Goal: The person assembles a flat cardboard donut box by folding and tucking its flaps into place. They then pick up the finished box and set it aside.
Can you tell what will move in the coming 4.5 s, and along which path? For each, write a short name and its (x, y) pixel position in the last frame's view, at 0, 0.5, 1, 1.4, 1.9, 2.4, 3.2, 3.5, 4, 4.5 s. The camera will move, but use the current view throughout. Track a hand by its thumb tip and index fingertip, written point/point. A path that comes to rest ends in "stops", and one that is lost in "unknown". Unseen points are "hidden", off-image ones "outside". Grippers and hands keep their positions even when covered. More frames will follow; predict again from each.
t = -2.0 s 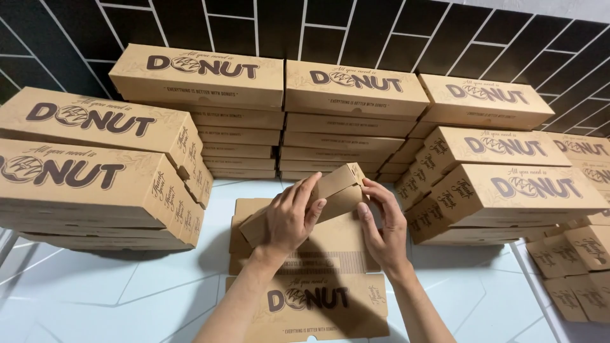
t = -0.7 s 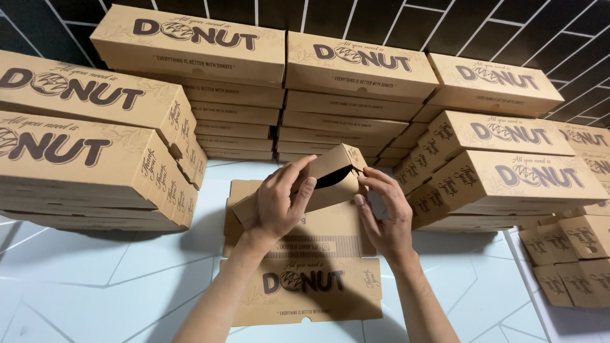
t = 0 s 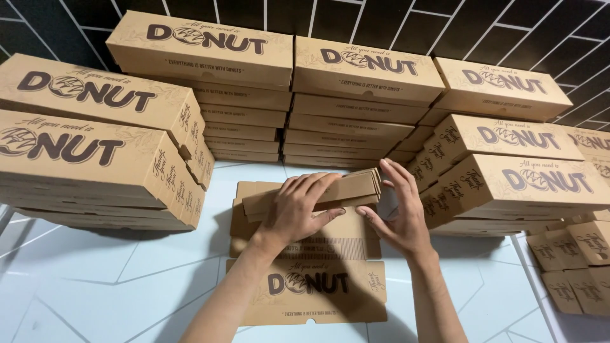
assembled cardboard donut box: (313, 193) (314, 201) (313, 210) (315, 205) (317, 214) (317, 216) (319, 214) (320, 211) (325, 207) (351, 225)
left hand: (345, 212)/(340, 175) (297, 213)/(299, 186) (304, 224)/(311, 199) (276, 217)/(269, 187) (266, 221)/(252, 197) (267, 220)/(253, 204) (265, 230)/(260, 203) (257, 223)/(268, 218) (259, 222)/(259, 199) (280, 243)/(273, 240)
right hand: (359, 206)/(384, 161) (372, 215)/(368, 190) (332, 238)/(333, 205) (370, 230)/(379, 202) (370, 235)/(387, 205) (369, 223)/(372, 206) (360, 237)/(364, 220) (379, 231)/(374, 218) (383, 227)/(372, 237) (357, 243)/(353, 262)

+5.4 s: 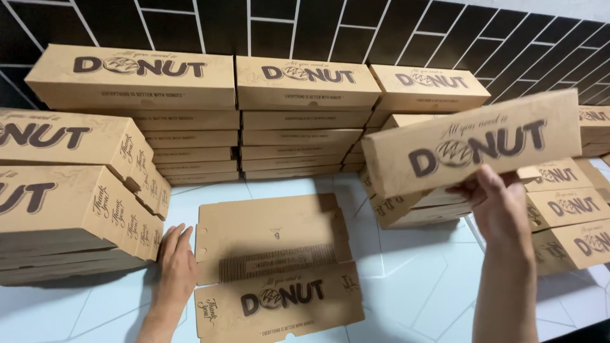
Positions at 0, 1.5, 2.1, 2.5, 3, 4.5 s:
assembled cardboard donut box: (474, 143) (458, 120) stops
left hand: (184, 250)/(190, 229) (185, 249)/(191, 229) (277, 340)/(274, 281) (230, 333)/(251, 304) (220, 338)/(234, 296) (243, 213)/(229, 185)
right hand: (480, 170)/(472, 145) (385, 234)/(390, 228) (314, 323)/(304, 301) (320, 319)/(313, 307) (361, 287)/(345, 277) (289, 281)/(284, 247)

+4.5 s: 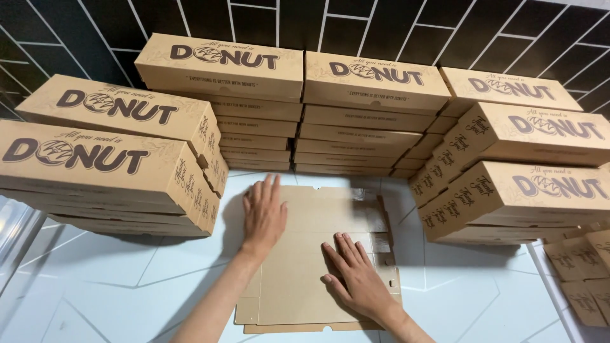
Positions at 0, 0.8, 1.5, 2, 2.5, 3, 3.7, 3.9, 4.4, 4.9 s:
left hand: (288, 203)/(279, 175) (313, 214)/(307, 204) (305, 224)/(297, 202) (296, 220)/(282, 199) (280, 214)/(266, 196) (283, 214)/(270, 195) (311, 251)/(312, 231) (309, 260)/(309, 233) (318, 261)/(323, 264) (309, 240)/(303, 211)
right hand: (326, 277)/(325, 243) (323, 221)/(326, 193) (328, 221)/(343, 200) (337, 218)/(356, 201) (345, 217)/(364, 202) (349, 218)/(365, 203) (347, 221)/(345, 193) (339, 206)/(333, 194) (334, 236)/(324, 212) (320, 246)/(318, 223)

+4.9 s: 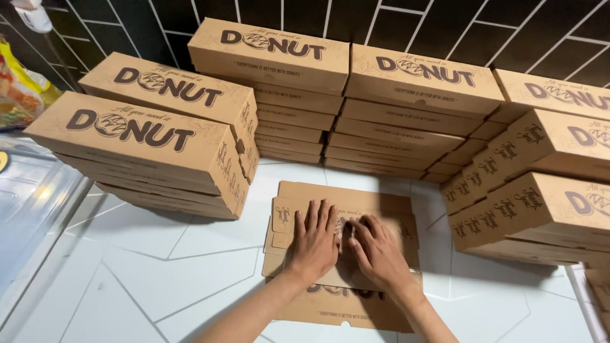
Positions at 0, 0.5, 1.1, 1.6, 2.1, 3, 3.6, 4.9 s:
flat cardboard donut box blank: (341, 242) (348, 243) (348, 246) (348, 250) (346, 246) (343, 245) (346, 235) (351, 215)
left hand: (340, 235)/(336, 205) (322, 224)/(305, 197) (325, 226)/(318, 200) (303, 220)/(292, 194) (337, 236)/(335, 208) (345, 281)/(349, 267) (353, 292)/(356, 270) (362, 272)/(357, 248)
right hand: (352, 241)/(351, 219) (380, 236)/(396, 216) (385, 235)/(396, 216) (389, 237)/(401, 220) (355, 243)/(360, 211) (360, 255)/(372, 211) (383, 208)/(380, 183) (363, 277)/(366, 246)

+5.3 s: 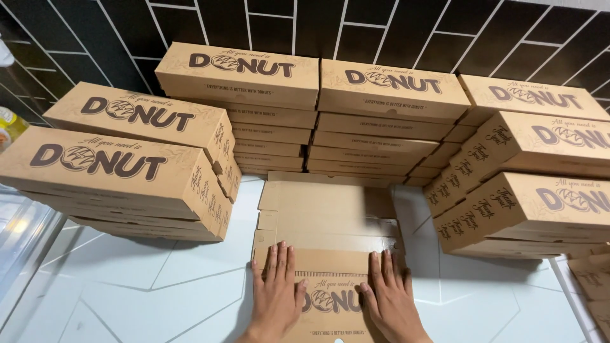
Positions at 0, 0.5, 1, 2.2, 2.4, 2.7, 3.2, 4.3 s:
left hand: (306, 279)/(291, 247) (302, 284)/(290, 252) (292, 278)/(276, 247) (335, 282)/(340, 249) (339, 267)/(336, 236) (331, 257)/(334, 229) (328, 259)/(325, 232) (319, 256)/(307, 227)
right hand: (363, 285)/(374, 253) (374, 283)/(385, 252) (377, 281)/(388, 251) (374, 244)/(387, 241) (378, 243)/(367, 214) (342, 266)/(341, 236) (340, 253)/(347, 228) (342, 254)/(358, 225)

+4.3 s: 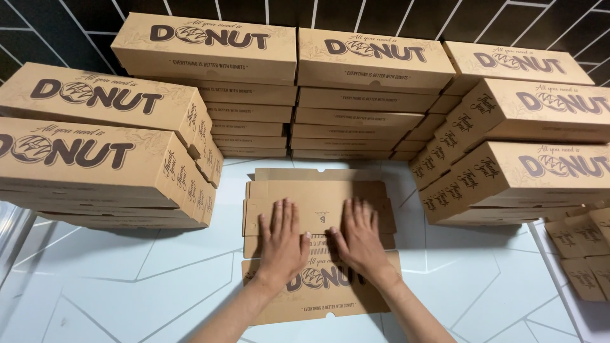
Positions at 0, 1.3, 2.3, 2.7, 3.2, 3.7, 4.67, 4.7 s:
flat cardboard donut box blank: (319, 204) (318, 206) (317, 207) (316, 207) (317, 208) (317, 209) (317, 241) (317, 242)
left hand: (309, 232)/(295, 203) (291, 226)/(286, 203) (292, 224)/(286, 198) (316, 239)/(316, 212) (312, 238)/(314, 213) (264, 218)/(251, 197) (309, 222)/(311, 202) (311, 222)/(313, 201)
right hand: (332, 228)/(347, 198) (345, 229)/(351, 203) (340, 231)/(345, 203) (320, 240)/(320, 211) (319, 241)/(323, 211) (378, 212)/(388, 197) (417, 289)/(387, 263) (417, 293)/(389, 265)

